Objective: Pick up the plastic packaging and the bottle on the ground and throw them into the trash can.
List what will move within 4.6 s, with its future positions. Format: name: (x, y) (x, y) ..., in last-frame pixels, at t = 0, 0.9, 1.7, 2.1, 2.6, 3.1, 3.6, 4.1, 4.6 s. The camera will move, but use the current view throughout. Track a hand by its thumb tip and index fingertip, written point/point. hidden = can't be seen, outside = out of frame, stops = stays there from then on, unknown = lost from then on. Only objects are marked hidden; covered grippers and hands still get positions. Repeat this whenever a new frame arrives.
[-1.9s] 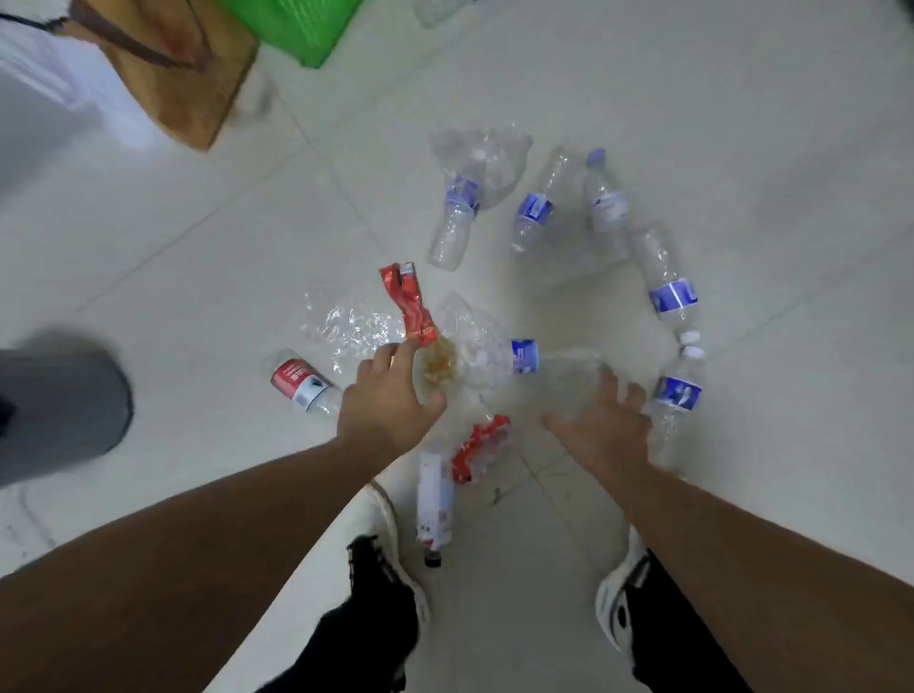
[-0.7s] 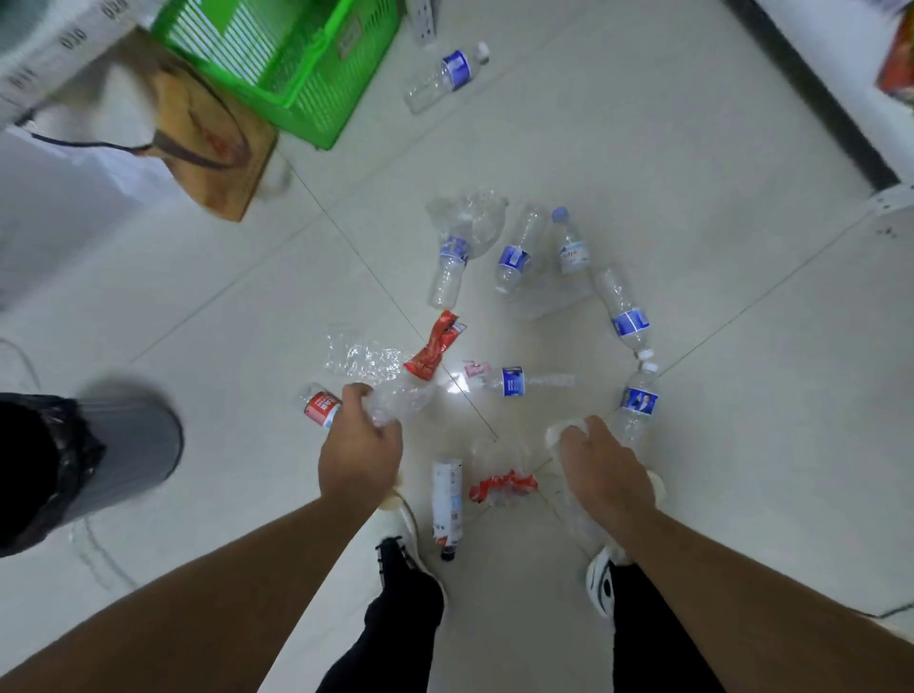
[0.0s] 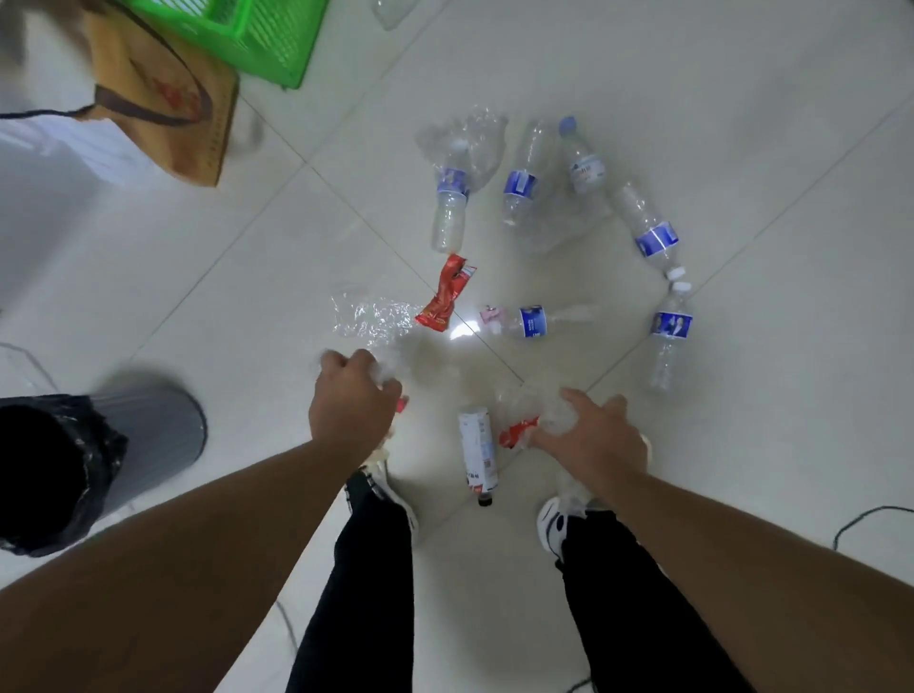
clear plastic bag with yellow residue: (377, 436) (362, 346) outside outside outside outside (38, 467) hidden hidden
clear wrapper with red print: (520, 426) (519, 415) outside outside outside outside outside hidden hidden
thin translucent plastic bag: (560, 421) (530, 363) (276, 467) outside outside outside (82, 489) hidden hidden
crinkled clear plastic film: (380, 323) (377, 317) outside outside outside outside (24, 457) hidden hidden
left hand: (392, 383)/(376, 371) (368, 336)/(356, 323) outside outside outside outside (42, 486)/(35, 468) outside outside
right hand: (522, 432)/(562, 390) (532, 385)/(539, 359) (259, 544)/(287, 470) outside outside outside (52, 461)/(61, 434) outside (95, 547)/(174, 479)

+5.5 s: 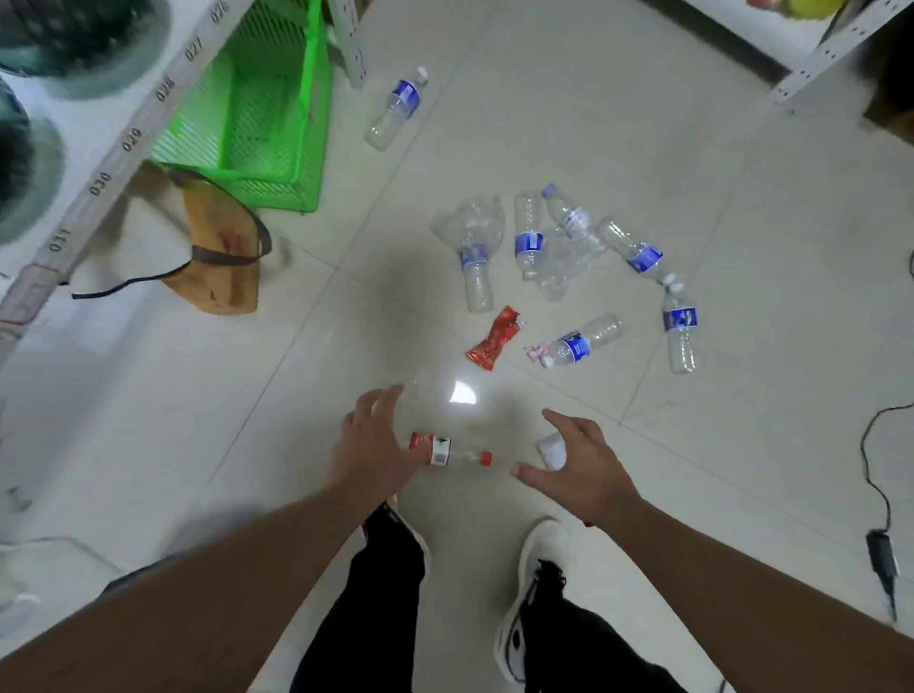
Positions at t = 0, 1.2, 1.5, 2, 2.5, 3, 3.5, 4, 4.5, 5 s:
small clear plastic wrapper: (414, 396) (394, 370) (413, 368) (442, 307) hidden hidden hidden hidden hidden hidden
red snack wrapper: (493, 339) (533, 384) (576, 379) (624, 354) (591, 270) (635, 280) (699, 293) (760, 335) (552, 477) (312, 657)
crumpled clear plastic bag: (471, 226) (471, 226) (471, 226) (471, 226) (471, 226) (469, 234) (500, 197) (505, 240) (214, 486) outside
clear plastic packaging: (566, 263) (566, 263) (566, 263) (566, 263) (566, 263) (566, 267) (690, 257) (761, 284) (510, 401) (260, 595)
left hand: (428, 440)/(399, 384) (406, 369)/(400, 352) (428, 367)/(420, 355) (458, 308)/(462, 288) (483, 231)/(505, 184) (462, 229)/(466, 222) (500, 197)/(492, 181) (517, 259)/(490, 260) (204, 508)/(190, 490) outside
right hand: (511, 466)/(542, 408) (532, 395)/(546, 397) (573, 392)/(585, 405) (617, 369)/(617, 320) (585, 280)/(611, 228) (562, 284)/(568, 288) (686, 285)/(690, 283) (756, 309)/(761, 329) (510, 420)/(520, 436) (244, 593)/(288, 599)

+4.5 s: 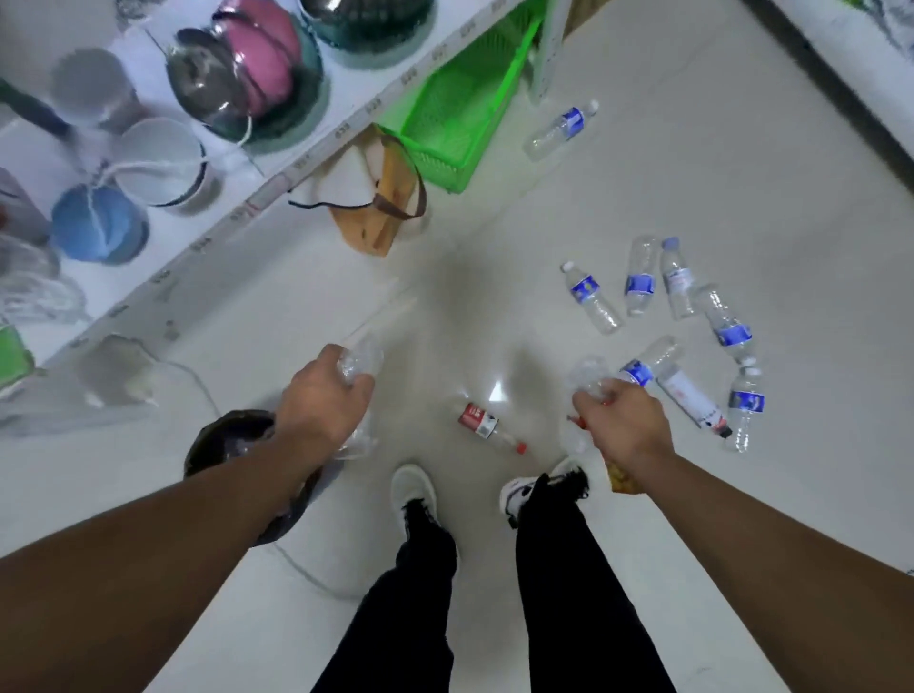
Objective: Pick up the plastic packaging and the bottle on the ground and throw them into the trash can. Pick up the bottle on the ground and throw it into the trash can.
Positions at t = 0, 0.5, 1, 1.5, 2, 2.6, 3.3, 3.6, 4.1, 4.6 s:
red snack wrapper: (600, 450) (408, 487) (299, 544) (258, 463) (279, 478) stops
crumpled clear plastic bag: (361, 364) (153, 521) (144, 565) (243, 461) (224, 463) hidden hidden hidden hidden hidden
clear plastic packaging: (587, 389) (383, 439) (278, 505) (265, 441) (245, 448) hidden hidden hidden hidden hidden
clear bottle with red label and cap: (488, 426) (488, 426) (488, 426) (488, 426) (488, 426) (488, 426) (488, 426) (488, 426) (545, 412) (642, 333)
left hand: (360, 373)/(349, 360) (148, 527)/(153, 538) (130, 578)/(151, 591) (250, 479)/(241, 467) (221, 483)/(214, 470) (378, 455)/(365, 409) (524, 468)/(531, 416) (507, 446)/(523, 410) (542, 439)/(543, 405) (653, 362)/(648, 324)
right hand: (583, 401)/(584, 417) (376, 433)/(394, 452) (287, 480)/(290, 510) (268, 461)/(275, 446) (271, 479)/(267, 475) (536, 494)/(558, 465) (646, 493)/(663, 474) (607, 452)/(622, 441) (680, 460)/(696, 447) (789, 446)/(817, 429)

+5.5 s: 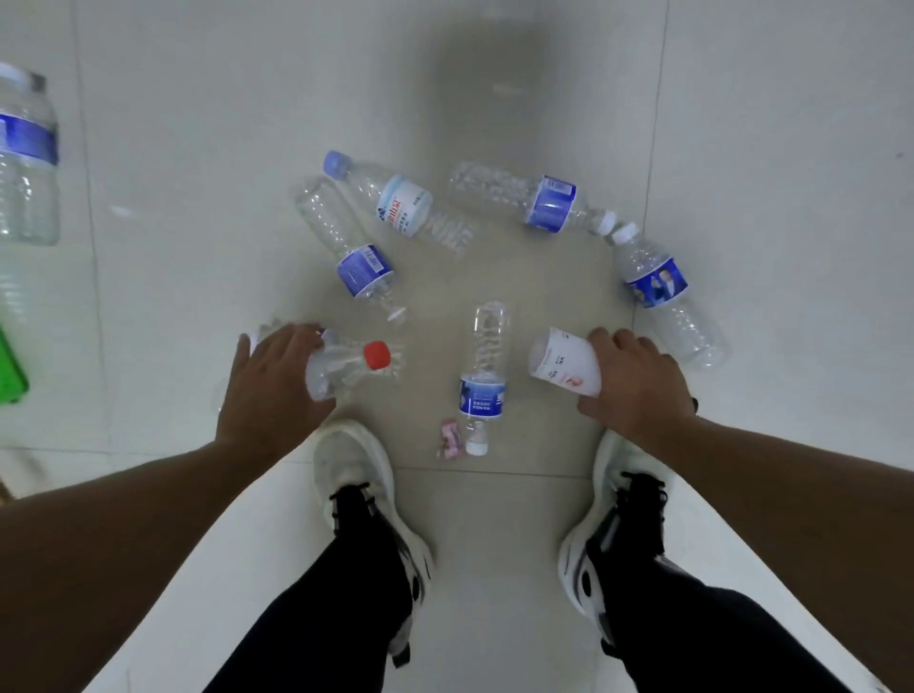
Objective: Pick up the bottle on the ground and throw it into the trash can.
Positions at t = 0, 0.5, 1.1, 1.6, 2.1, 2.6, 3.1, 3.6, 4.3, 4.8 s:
clear bottle with red label and cap: (337, 367) (258, 467) hidden hidden outside outside outside stops
white bottle with black cap: (583, 367) (752, 421) hidden hidden hidden outside outside stops
left hand: (330, 400)/(321, 346) (198, 636)/(80, 494) unknown
right hand: (579, 409)/(594, 354) (896, 635)/outside unknown

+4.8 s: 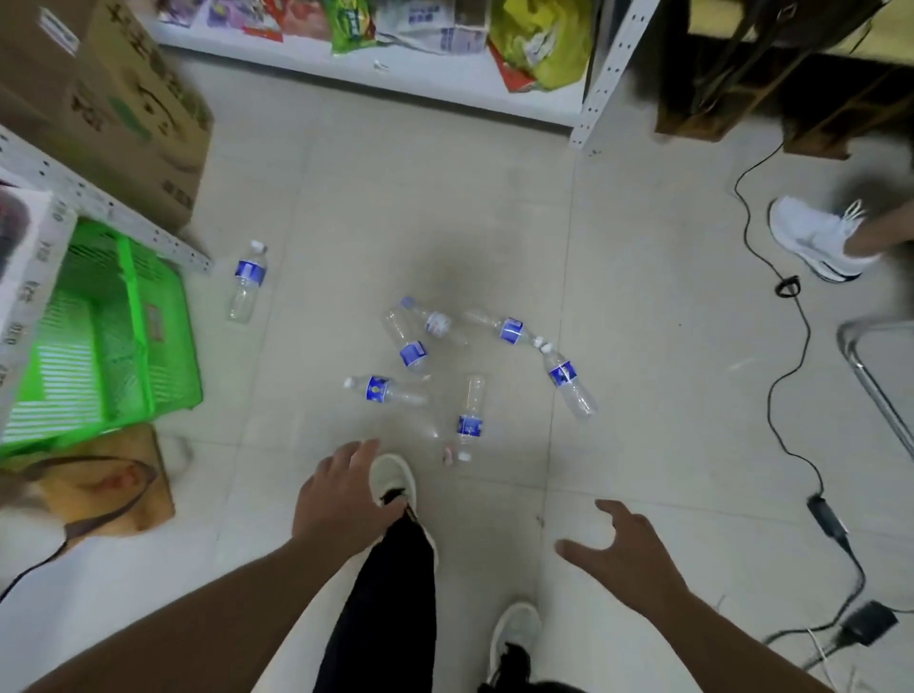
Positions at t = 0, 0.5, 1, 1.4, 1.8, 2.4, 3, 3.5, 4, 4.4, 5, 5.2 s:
clear water bottle with blue label: (387, 390) (387, 390) (385, 389) (358, 395) (331, 335) (248, 676) hidden hidden hidden outside outside outside
clear water bottle with blue label: (568, 381) (568, 381) (567, 382) (578, 386) (574, 348) (596, 448) outside outside outside outside outside outside
left hand: (410, 496)/(380, 436) (408, 400)/(375, 391) (388, 375)/(371, 397) (382, 404)/(349, 402) (364, 359)/(320, 342) (342, 681)/(246, 678) unknown
right hand: (552, 545)/(594, 502) (534, 400)/(565, 383) (546, 391)/(569, 375) (552, 382)/(575, 373) (536, 339)/(568, 331) (592, 574)/(604, 439) unknown

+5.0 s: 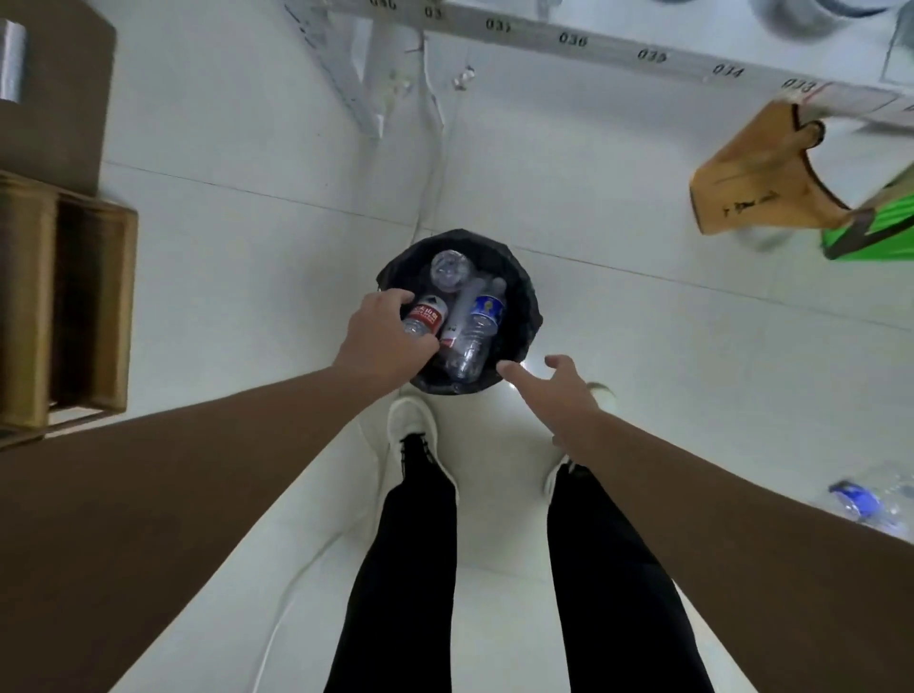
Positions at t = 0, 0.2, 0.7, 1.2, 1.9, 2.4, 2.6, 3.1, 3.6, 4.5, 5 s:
clear water bottle with blue barcode label: (861, 499) (861, 499) (861, 499) (861, 499) (861, 499) (861, 499) (861, 499) (861, 499) (884, 481) outside outside
clear water bottle with blue label: (768, 549) (768, 549) (768, 549) (768, 549) (768, 549) (768, 549) (768, 549) (768, 549) (803, 572) outside outside
left hand: (434, 340)/(408, 296) (444, 323)/(419, 269) (595, 394)/(569, 299) (815, 627)/(814, 486) outside outside outside outside (900, 506)/(893, 462) outside unknown
right hand: (502, 354)/(547, 352) (563, 348)/(605, 343) (689, 456)/(752, 421) outside outside outside outside (882, 598)/(852, 608) (826, 563)/(816, 582) outside outside

